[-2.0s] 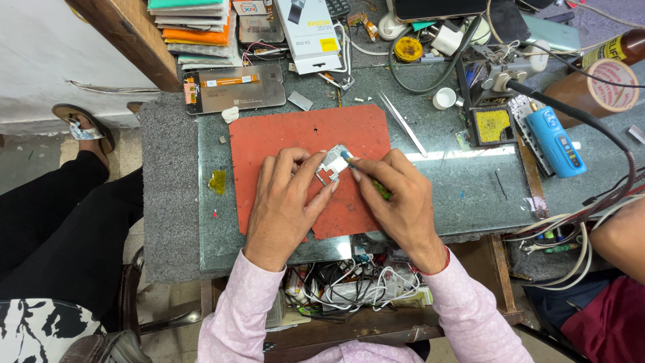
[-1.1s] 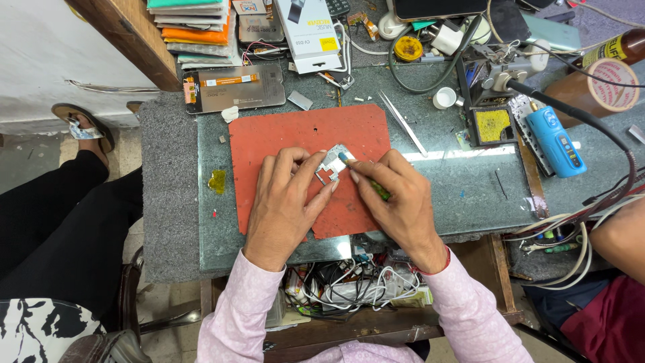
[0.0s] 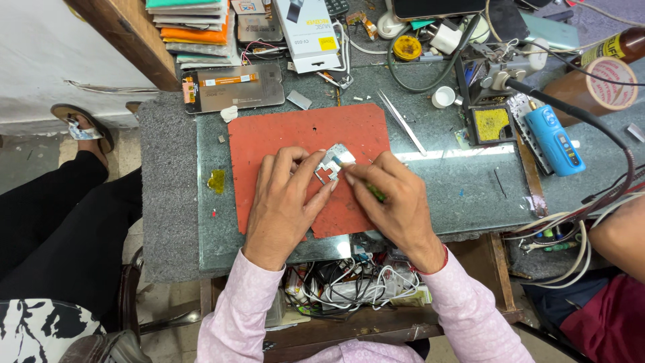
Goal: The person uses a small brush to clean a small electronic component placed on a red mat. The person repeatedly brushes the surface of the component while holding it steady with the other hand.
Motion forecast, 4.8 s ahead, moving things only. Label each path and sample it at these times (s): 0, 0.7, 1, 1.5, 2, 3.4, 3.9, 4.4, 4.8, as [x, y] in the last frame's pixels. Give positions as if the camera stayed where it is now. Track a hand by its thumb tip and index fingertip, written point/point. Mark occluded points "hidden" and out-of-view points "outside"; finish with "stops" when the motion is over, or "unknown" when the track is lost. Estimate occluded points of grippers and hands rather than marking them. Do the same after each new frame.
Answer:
small silver circuit board: [335, 163] [335, 162] [334, 163] [338, 176] stops
green and blue toothbrush: [373, 190] [368, 193] [373, 190] [383, 165] [389, 156] [380, 161] [380, 162] [381, 161] [375, 163]
right hand: [354, 177]/[352, 163] [351, 182]/[347, 165] [351, 182]/[347, 167] [369, 165]/[365, 155] [387, 162]/[372, 153] [387, 173]/[362, 160] [386, 173]/[361, 162] [387, 172]/[361, 159] [382, 176]/[357, 164]

